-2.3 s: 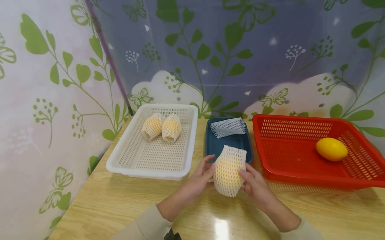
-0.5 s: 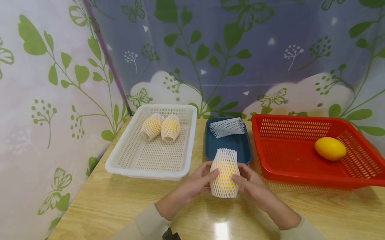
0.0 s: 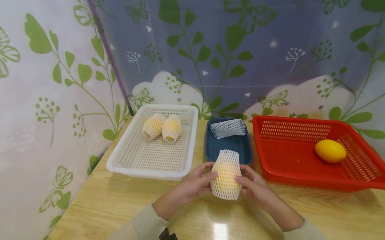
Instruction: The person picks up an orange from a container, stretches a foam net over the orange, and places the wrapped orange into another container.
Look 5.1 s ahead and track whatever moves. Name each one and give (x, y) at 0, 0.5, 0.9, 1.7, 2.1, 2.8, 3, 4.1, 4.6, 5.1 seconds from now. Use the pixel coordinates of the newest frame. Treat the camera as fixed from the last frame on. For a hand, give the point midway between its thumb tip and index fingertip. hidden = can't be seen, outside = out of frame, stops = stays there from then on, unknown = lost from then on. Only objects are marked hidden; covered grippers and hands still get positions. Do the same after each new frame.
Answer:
orange wrapped in white foam net: (227, 176) (228, 179) (229, 180) (230, 182) (229, 180) (227, 181) (227, 180) (214, 160) (184, 130) (165, 122)
left hand: (216, 166) (219, 168) (222, 170) (221, 171) (219, 170) (219, 170) (219, 170) (213, 152) (181, 123) (170, 119)
right hand: (232, 168) (235, 168) (235, 169) (236, 168) (232, 170) (229, 170) (229, 170) (230, 154) (206, 148) (186, 152)

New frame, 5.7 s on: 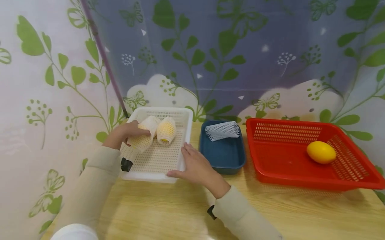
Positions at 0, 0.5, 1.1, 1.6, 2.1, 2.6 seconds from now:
orange wrapped in white foam net: (141, 137) (141, 144) (144, 148) stops
left hand: (147, 128) (147, 137) (149, 140) (150, 135) (154, 121) (177, 120)
right hand: (177, 157) (176, 158) (176, 157) (176, 158) (181, 154) (216, 151)

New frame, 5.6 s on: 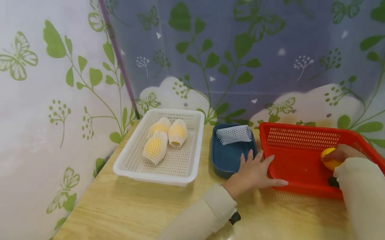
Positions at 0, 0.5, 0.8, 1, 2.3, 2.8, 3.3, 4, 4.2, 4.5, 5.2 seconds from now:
orange: (334, 159) (334, 153) (330, 144) (326, 138) (274, 149) (256, 165) (239, 190) (232, 199) (232, 199) (231, 201) (231, 202)
right hand: (322, 146) (324, 141) (319, 136) (314, 129) (271, 147) (253, 163) (235, 186) (230, 196) (229, 197) (229, 197) (236, 158)

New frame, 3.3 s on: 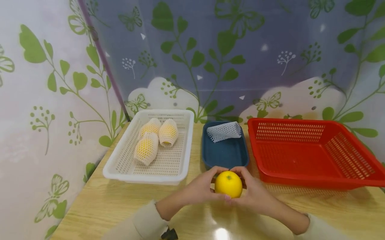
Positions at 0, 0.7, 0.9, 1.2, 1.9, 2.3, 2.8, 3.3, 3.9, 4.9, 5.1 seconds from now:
orange: (229, 185) (223, 195) (223, 195) (222, 196) stops
white foam net sleeve: (224, 131) (224, 131) (224, 131) (224, 131) (224, 131) (224, 131) (224, 131) (224, 131) (220, 132) (217, 130) (218, 138)
left hand: (227, 181) (223, 190) (222, 191) (221, 191) (222, 191) (221, 192) (222, 192) (222, 192) (221, 192) (217, 181) (215, 175)
right hand: (225, 181) (221, 192) (220, 193) (220, 193) (225, 155) (225, 125) (229, 118) (228, 123) (230, 129) (229, 126) (232, 134)

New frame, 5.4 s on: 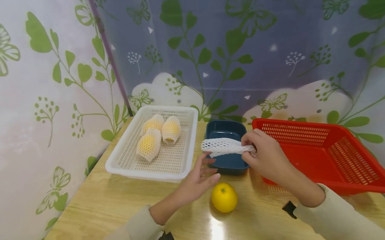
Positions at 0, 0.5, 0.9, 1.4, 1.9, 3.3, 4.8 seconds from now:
white foam net sleeve: (226, 147) (223, 160) (225, 169) (230, 185) (226, 179) (229, 195) (229, 192)
left hand: (214, 160) (212, 152) (212, 157) (220, 166) (218, 166) (211, 186) (216, 184)
right hand: (242, 148) (239, 168) (240, 167) (231, 156) (231, 169) (235, 187) (233, 178)

